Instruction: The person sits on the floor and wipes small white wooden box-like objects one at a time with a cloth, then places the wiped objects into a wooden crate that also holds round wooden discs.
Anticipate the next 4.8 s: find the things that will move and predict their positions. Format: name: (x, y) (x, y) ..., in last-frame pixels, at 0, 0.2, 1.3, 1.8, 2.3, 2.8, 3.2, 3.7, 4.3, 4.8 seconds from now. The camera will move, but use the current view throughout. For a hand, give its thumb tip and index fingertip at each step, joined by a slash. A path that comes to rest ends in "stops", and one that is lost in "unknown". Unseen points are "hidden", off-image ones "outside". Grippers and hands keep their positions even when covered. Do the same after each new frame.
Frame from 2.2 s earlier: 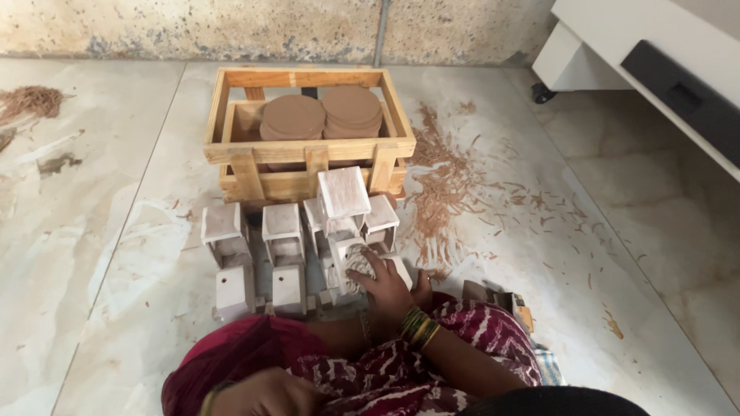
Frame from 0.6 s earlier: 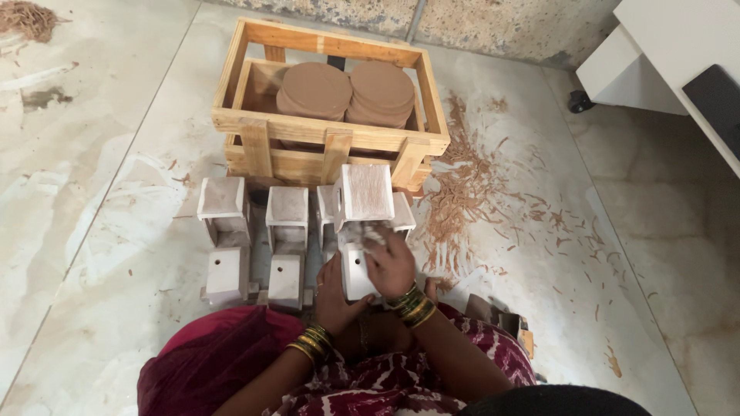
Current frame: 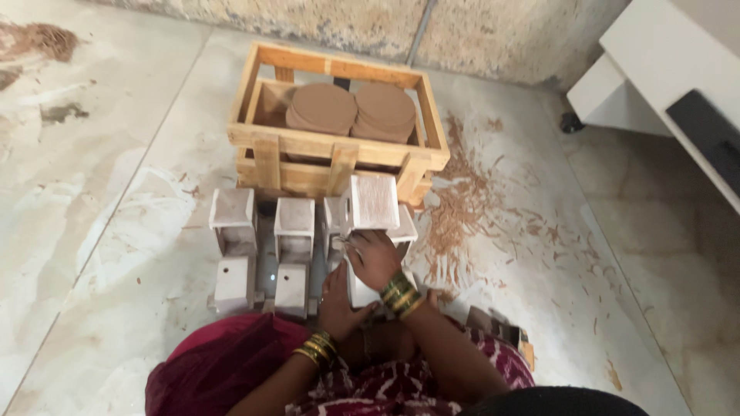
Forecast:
grey-white wiping cloth: (350, 243) (353, 247) (407, 305) (395, 281) (395, 277) (386, 278) (386, 277) (381, 278) (382, 278) (389, 274)
white wooden toy tractor body: (370, 233) (371, 234) (371, 239) (358, 241) (351, 237) (342, 239) stops
white wooden toy tractor body: (404, 235) (404, 235) (404, 235) (397, 255) (396, 255) (395, 255) (396, 254) (390, 254) stops
left hand: (377, 304)/(344, 258) (377, 304)/(345, 261) (376, 305)/(342, 260) (363, 311)/(329, 265) (350, 310)/(321, 272) (338, 312)/(310, 275) (335, 309)/(314, 274) (330, 308)/(312, 274) (326, 305)/(312, 272) (340, 311)/(312, 272)
right hand: (350, 249)/(350, 242) (363, 258)/(363, 249) (410, 292)/(406, 284) (395, 294)/(402, 274) (390, 297)/(400, 269) (377, 294)/(389, 266) (378, 300)/(387, 268) (373, 303)/(383, 269) (377, 303)/(382, 273) (383, 285)/(394, 266)

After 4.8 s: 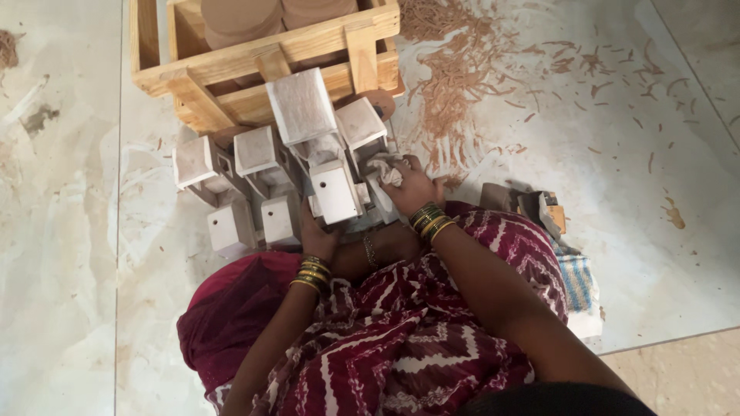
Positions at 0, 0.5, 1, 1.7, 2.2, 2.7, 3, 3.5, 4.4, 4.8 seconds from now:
grey-white wiping cloth: (385, 171) (375, 177) (367, 173) (374, 173) (376, 175) (385, 171) (422, 153) (440, 149) (426, 156) (417, 166)
left hand: (346, 221)/(306, 192) (350, 222)/(296, 189) (355, 227)/(309, 193) (352, 220)/(312, 189) (349, 220)/(317, 192) (343, 224)/(298, 198) (374, 276)/(371, 264) (379, 270)/(375, 255) stops
right hand: (380, 185)/(389, 161) (366, 199)/(377, 159) (362, 193)/(370, 162) (371, 190)/(379, 164) (370, 190)/(382, 165) (377, 174)/(386, 159) (428, 121)/(437, 123) (450, 121)/(459, 119) (424, 144)/(436, 139) (407, 166)/(421, 151)

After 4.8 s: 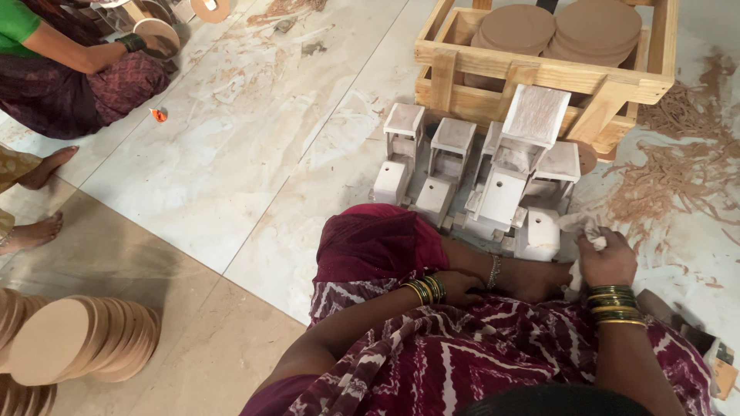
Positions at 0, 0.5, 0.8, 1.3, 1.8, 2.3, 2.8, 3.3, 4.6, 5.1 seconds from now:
grey-white wiping cloth: (586, 237) (567, 243) (562, 242) (557, 246) (617, 237) (628, 235) (537, 216) (558, 221) (536, 232) (526, 228)
white wooden toy tractor body: (547, 195) (547, 195) (547, 195) (547, 195) (547, 195) (547, 195) (553, 195) (579, 205) (571, 205) (570, 205)
left hand: (485, 302)/(486, 289) (488, 302)/(489, 290) (489, 302)/(489, 291) (489, 302)/(490, 290) (491, 321)/(483, 315) (479, 340)/(470, 335) (470, 343)/(463, 339) (458, 344)/(453, 341) (461, 245)/(456, 211) (466, 235)/(469, 220)
right hand: (577, 230)/(598, 227) (557, 244)/(570, 229) (555, 248)/(568, 231) (549, 252)/(561, 236) (622, 226)/(636, 223) (618, 220)/(638, 218) (518, 239)/(539, 211) (538, 235)/(556, 224) (523, 241)/(550, 224) (509, 253)/(521, 220)

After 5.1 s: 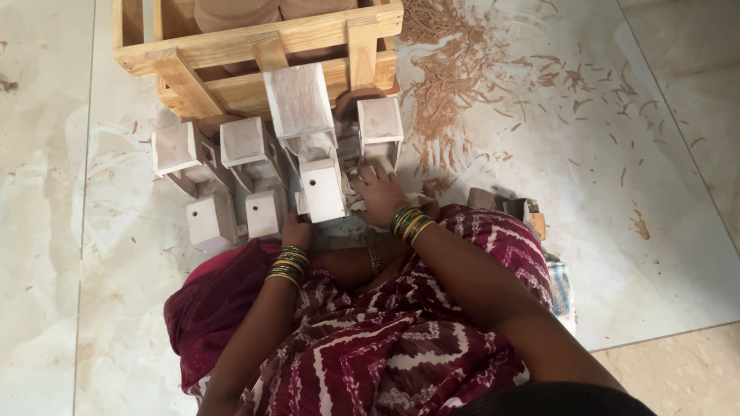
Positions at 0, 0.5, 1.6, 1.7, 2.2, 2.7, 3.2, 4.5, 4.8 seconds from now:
grey-white wiping cloth: (360, 185) (357, 185) (378, 176) (371, 177) (364, 173) (367, 176) (370, 175) (393, 170) (396, 162)
white wooden toy tractor body: (379, 151) (380, 152) (382, 153) (380, 151) (365, 153) (372, 154) (372, 154) (370, 165) (370, 165)
left hand: (315, 218)/(310, 201) (336, 225)/(329, 218) (335, 221)/(329, 217) (336, 226)/(330, 219) (339, 230)/(332, 223) (343, 228)/(335, 219) (342, 230)/(334, 220) (357, 281)/(337, 266) (362, 283)/(349, 291)
right hand: (358, 216)/(352, 180) (355, 212)/(348, 179) (367, 197)/(376, 167) (367, 202)/(372, 167) (368, 206)/(359, 178) (369, 196)/(367, 173) (373, 196)/(368, 172) (391, 160)/(396, 151) (397, 144)/(403, 142)

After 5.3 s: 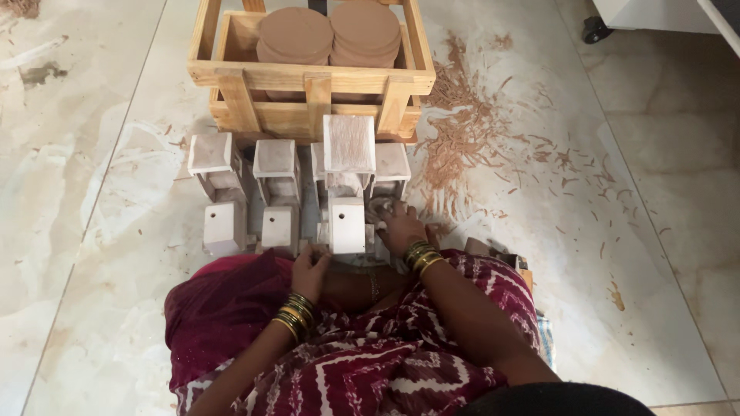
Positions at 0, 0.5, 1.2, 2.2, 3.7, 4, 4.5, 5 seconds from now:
grey-white wiping cloth: (383, 211) (397, 212) (413, 197) (341, 137) (403, 187) (329, 247) (327, 225) (413, 234)
white wooden toy tractor body: (348, 185) (348, 185) (348, 185) (348, 187) (349, 191) (350, 195) (378, 187) (378, 195)
left hand: (330, 253)/(327, 252) (335, 311)/(337, 295) (351, 316)/(356, 297) (372, 259)/(377, 220) (319, 257)/(307, 233) (339, 267)/(339, 242) (352, 273)/(335, 229) (359, 274)/(340, 224)
right hand: (380, 230)/(382, 208) (397, 184)/(407, 188) (422, 167)/(416, 173) (347, 153)/(346, 113) (390, 211)/(394, 193) (333, 273)/(324, 254) (337, 251)/(344, 216) (413, 213)/(408, 202)

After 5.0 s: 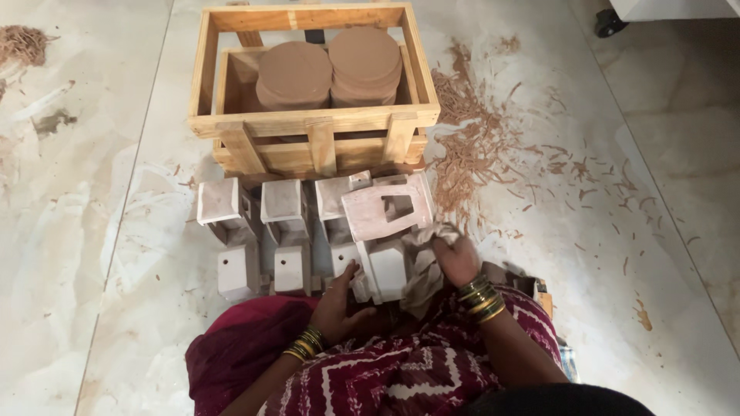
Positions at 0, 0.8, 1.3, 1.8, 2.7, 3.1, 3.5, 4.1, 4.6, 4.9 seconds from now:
grey-white wiping cloth: (425, 263) (369, 275) (400, 255) (341, 201) (398, 193) (387, 200) (388, 203) (388, 254) (385, 247) (393, 238)
white wooden toy tractor body: (386, 233) (335, 230) (350, 231) (348, 226) stops
left hand: (372, 311)/(350, 260) (328, 269)/(330, 245) (364, 290)/(333, 244) (364, 281)/(330, 238) (364, 279)/(331, 239) (364, 284)/(333, 242) (363, 281)/(332, 241) (377, 261)/(372, 226) (377, 260)/(384, 230) (379, 197)/(363, 155)
right hand: (424, 243)/(418, 230) (360, 281)/(365, 257) (399, 238)/(396, 226) (328, 176)/(323, 144) (406, 194)/(396, 174) (384, 180)/(384, 166) (393, 228)/(384, 188) (390, 269)/(386, 240) (388, 264)/(385, 236) (402, 252)/(400, 228)

